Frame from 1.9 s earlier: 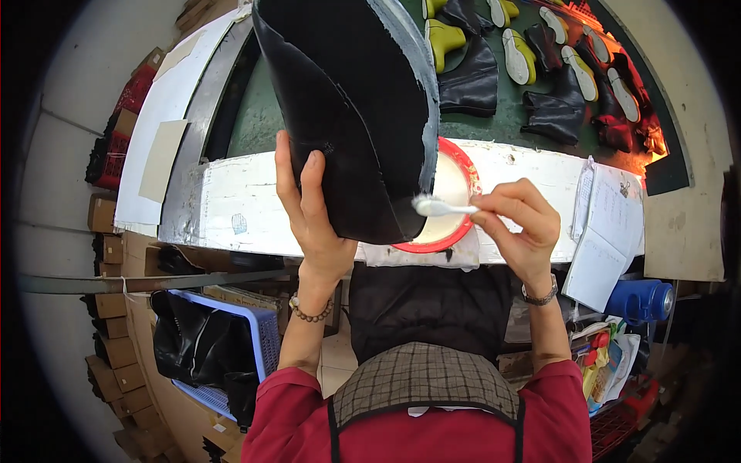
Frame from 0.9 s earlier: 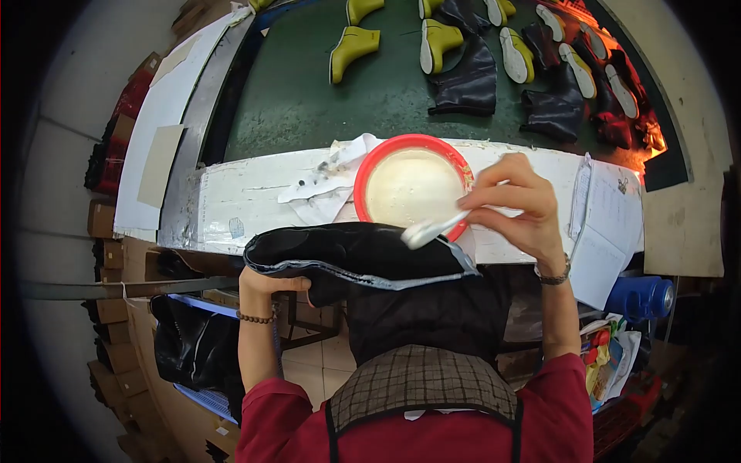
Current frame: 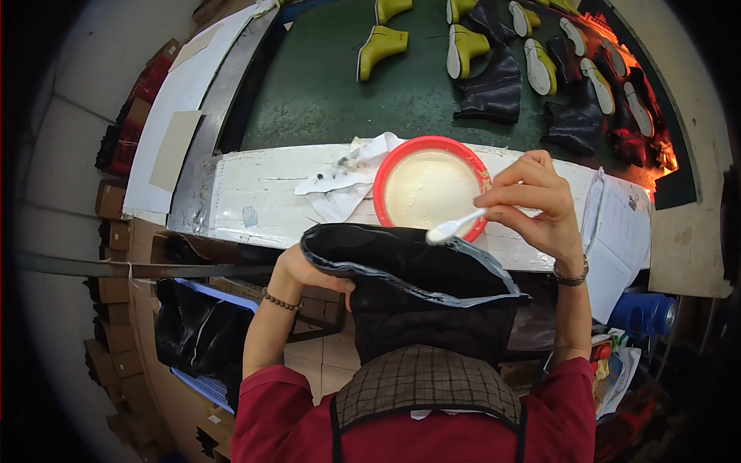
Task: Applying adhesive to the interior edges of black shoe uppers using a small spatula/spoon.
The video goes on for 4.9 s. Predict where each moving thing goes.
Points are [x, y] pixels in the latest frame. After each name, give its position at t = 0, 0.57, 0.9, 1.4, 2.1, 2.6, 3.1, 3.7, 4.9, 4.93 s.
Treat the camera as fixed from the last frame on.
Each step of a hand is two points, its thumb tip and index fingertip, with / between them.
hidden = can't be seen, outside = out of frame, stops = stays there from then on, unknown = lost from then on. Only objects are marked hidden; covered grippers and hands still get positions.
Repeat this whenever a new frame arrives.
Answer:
white glue toothbrush: [465, 221] [410, 225] [468, 217] [524, 142] [534, 136] [529, 137] [520, 147] [488, 212] [469, 192] [477, 188]
black shoe upper: [405, 272] [443, 308] [400, 264] [391, 82] [435, 74] stops
black shoe upper: hidden hidden hidden hidden [166, 345] [160, 333] [296, 203] [310, 194] [345, 189] [335, 184]
left hand: [351, 291]/[365, 248] [379, 313]/[402, 291] [349, 296]/[369, 246] [366, 110]/[367, 76] [187, 278]/[190, 272] [164, 350]/[153, 347] [273, 216]/[267, 199] [313, 187]/[287, 146] [334, 163]/[330, 160] [324, 157]/[318, 155]
right hand: [486, 224]/[485, 204] [440, 221]/[436, 202] [480, 215]/[481, 200] [525, 158]/[521, 153] [535, 153]/[534, 147] [531, 151]/[529, 147] [528, 166]/[525, 157] [505, 217]/[507, 211] [488, 203]/[485, 191] [494, 197]/[491, 184]

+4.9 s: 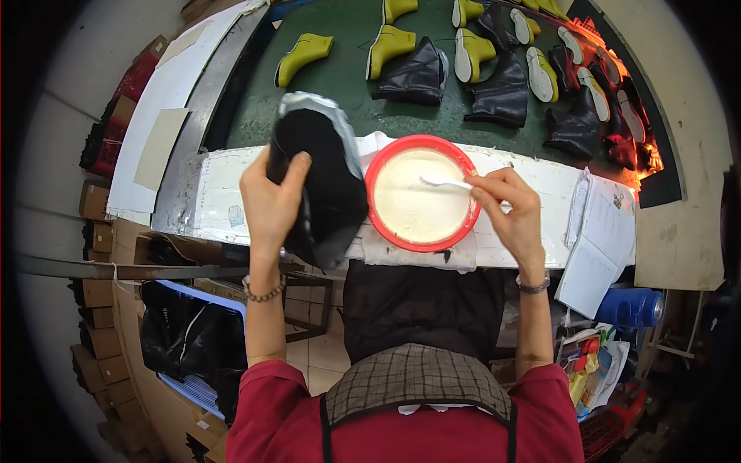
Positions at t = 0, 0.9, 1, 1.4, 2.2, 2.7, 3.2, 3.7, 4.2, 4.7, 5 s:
white glue toothbrush: [457, 184] [481, 194] [484, 191] [445, 192] [432, 227] [458, 187] [441, 186] [446, 190] [434, 189] [399, 186] [432, 186]
black shoe upper: [318, 179] [295, 176] [305, 170] [380, 166] [368, 137] [317, 143] [342, 222] [363, 241] [402, 246] [420, 262] [404, 252]
left hand: [308, 152]/[302, 151] [277, 237]/[275, 186] [288, 237]/[283, 182] [365, 243]/[340, 192] [367, 200]/[310, 150] [288, 201]/[273, 167] [282, 258]/[291, 221] [302, 261]/[306, 201] [325, 269]/[351, 224] [353, 285]/[380, 258] [322, 279]/[352, 240]
right hand: [474, 192]/[471, 180] [496, 204]/[499, 196] [498, 200]/[500, 192] [461, 205]/[462, 193] [451, 233]/[451, 216] [473, 193]/[477, 188] [462, 188]/[462, 170] [461, 190]/[458, 176] [456, 190]/[454, 177] [423, 187]/[419, 169] [449, 184]/[448, 169]

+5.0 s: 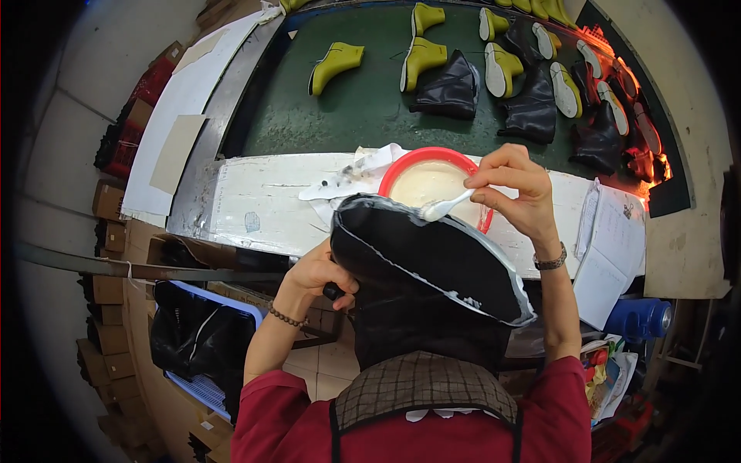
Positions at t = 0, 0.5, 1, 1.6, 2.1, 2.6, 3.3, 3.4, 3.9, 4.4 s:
white glue toothbrush: [455, 201] [442, 190] [480, 205] [493, 195] [488, 205] [516, 188] [552, 187] [564, 197] [491, 195] [485, 220]
black shoe upper: [426, 264] [418, 258] [374, 226] [351, 77] [444, 25] [466, 24] stops
black shoe upper: hidden hidden hidden hidden hidden [201, 331] [219, 345] [204, 343] [294, 169] [320, 204]
left hand: [345, 289]/[375, 252] [339, 286]/[367, 250] [311, 269]/[331, 217] [336, 118]/[333, 119] [439, 36]/[420, 29] [432, 102]/[442, 76] [218, 361]/[207, 353] [206, 362]/[194, 351] [275, 218]/[283, 202] [353, 227]/[330, 164]
right hand: [472, 200]/[471, 185] [456, 193]/[454, 179] [490, 208]/[491, 196] [505, 186]/[506, 199] [497, 193]/[505, 208] [529, 182]/[519, 193] [562, 182]/[543, 201] [575, 194]/[554, 208] [507, 199]/[507, 192] [495, 225]/[500, 221]

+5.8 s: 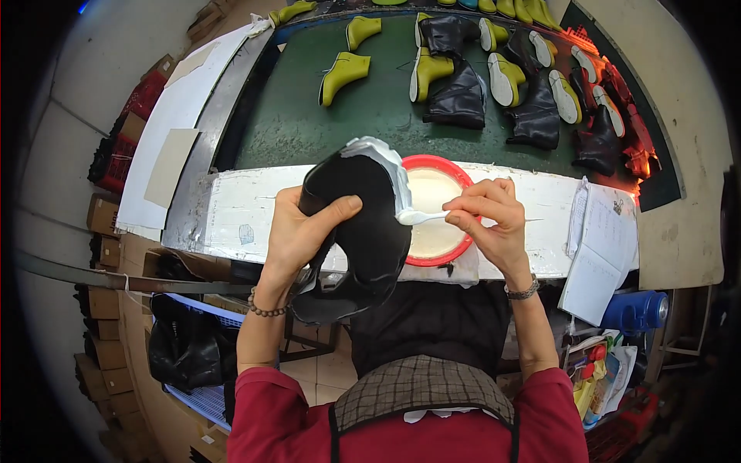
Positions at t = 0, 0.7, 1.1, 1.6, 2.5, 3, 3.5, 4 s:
white glue toothbrush: [433, 216] [464, 213] [474, 214] [439, 208] [481, 147] [437, 242] [470, 197] [455, 220]
black shoe upper: [353, 231] [320, 206] [301, 194] [371, 190] [423, 182] [395, 139] [327, 209] [335, 239]
left hand: [358, 203]/[359, 196] [322, 270]/[303, 204] [297, 248]/[292, 202] [353, 253]/[326, 200] [382, 252]/[344, 190] [358, 195]/[333, 153] [290, 265]/[300, 231] [274, 291]/[276, 253]
right hand: [449, 217]/[451, 206] [478, 217]/[483, 212] [493, 219]/[495, 215] [466, 213]/[467, 205] [496, 159]/[504, 152] [458, 250]/[460, 236] [487, 204]/[487, 197] [475, 221]/[474, 212]

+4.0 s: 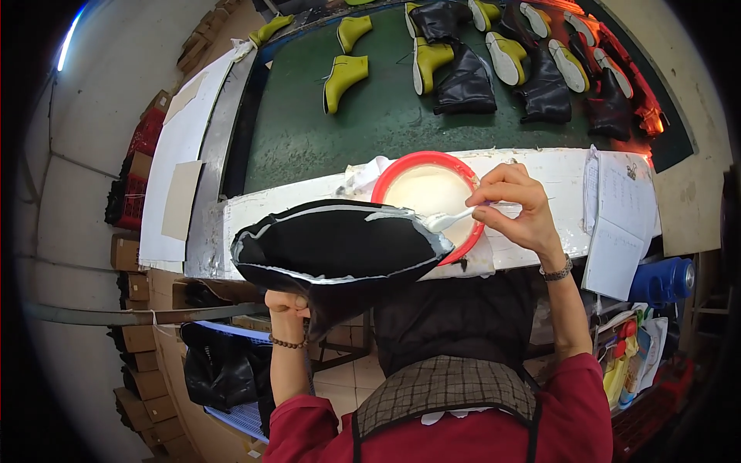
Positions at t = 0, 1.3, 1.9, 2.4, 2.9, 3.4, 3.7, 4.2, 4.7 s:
white glue toothbrush: [457, 216] [462, 194] [451, 214] [428, 213] [392, 206] [437, 221] [423, 209] [512, 140] [509, 141]
black shoe upper: [338, 255] [362, 267] [371, 271] [391, 275] [423, 285] [403, 291] [402, 278] [324, 150] [374, 59]
left hand: [293, 310]/[288, 274] [315, 306]/[334, 261] [320, 305]/[339, 260] [345, 311]/[368, 261] [376, 314]/[398, 265] [360, 314]/[380, 258] [361, 309]/[384, 256] [312, 175]/[324, 172] [379, 75]/[366, 80]
right hand: [478, 215]/[476, 205] [481, 197]/[482, 188] [468, 213]/[466, 201] [453, 207]/[450, 194] [417, 196]/[415, 182] [458, 216]/[455, 200] [449, 203]/[446, 188] [515, 155]/[507, 160] [512, 157]/[505, 163]

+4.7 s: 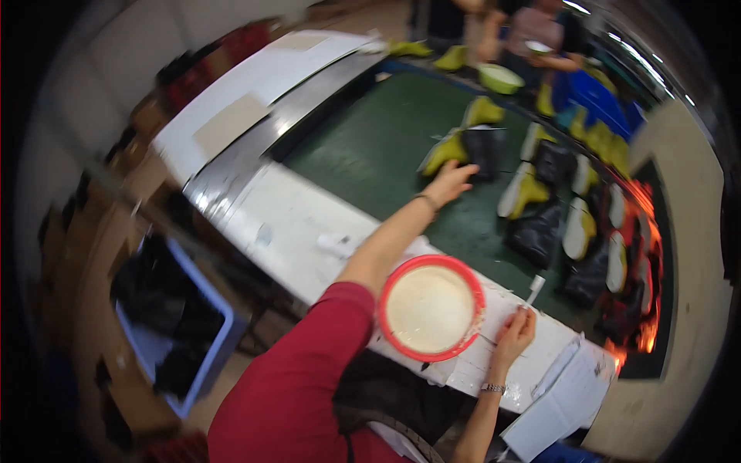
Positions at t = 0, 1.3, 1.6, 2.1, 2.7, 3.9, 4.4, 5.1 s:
white glue toothbrush: [531, 296] [521, 293] [509, 289] [516, 292] [519, 296] [523, 300] [521, 299] [489, 317]
black shoe upper: [483, 150] [520, 152] stops
black shoe upper: hidden [145, 280] [130, 302] [331, 229] [340, 222] [340, 222] [340, 222] [333, 223]
left hand: [477, 166]/[462, 159] [155, 303]/[141, 291] [122, 301]/[115, 292] [307, 213]/[306, 198] [315, 160]/[327, 168] [318, 166]/[332, 170] [336, 172]/[341, 170] [370, 216]/[346, 168]
right hand: [524, 309]/[516, 310] [515, 310]/[513, 309] [506, 309]/[507, 305] [505, 307]/[509, 303] [508, 313]/[510, 309] [513, 316]/[515, 312] [512, 317]/[512, 313] [495, 329]/[500, 327]

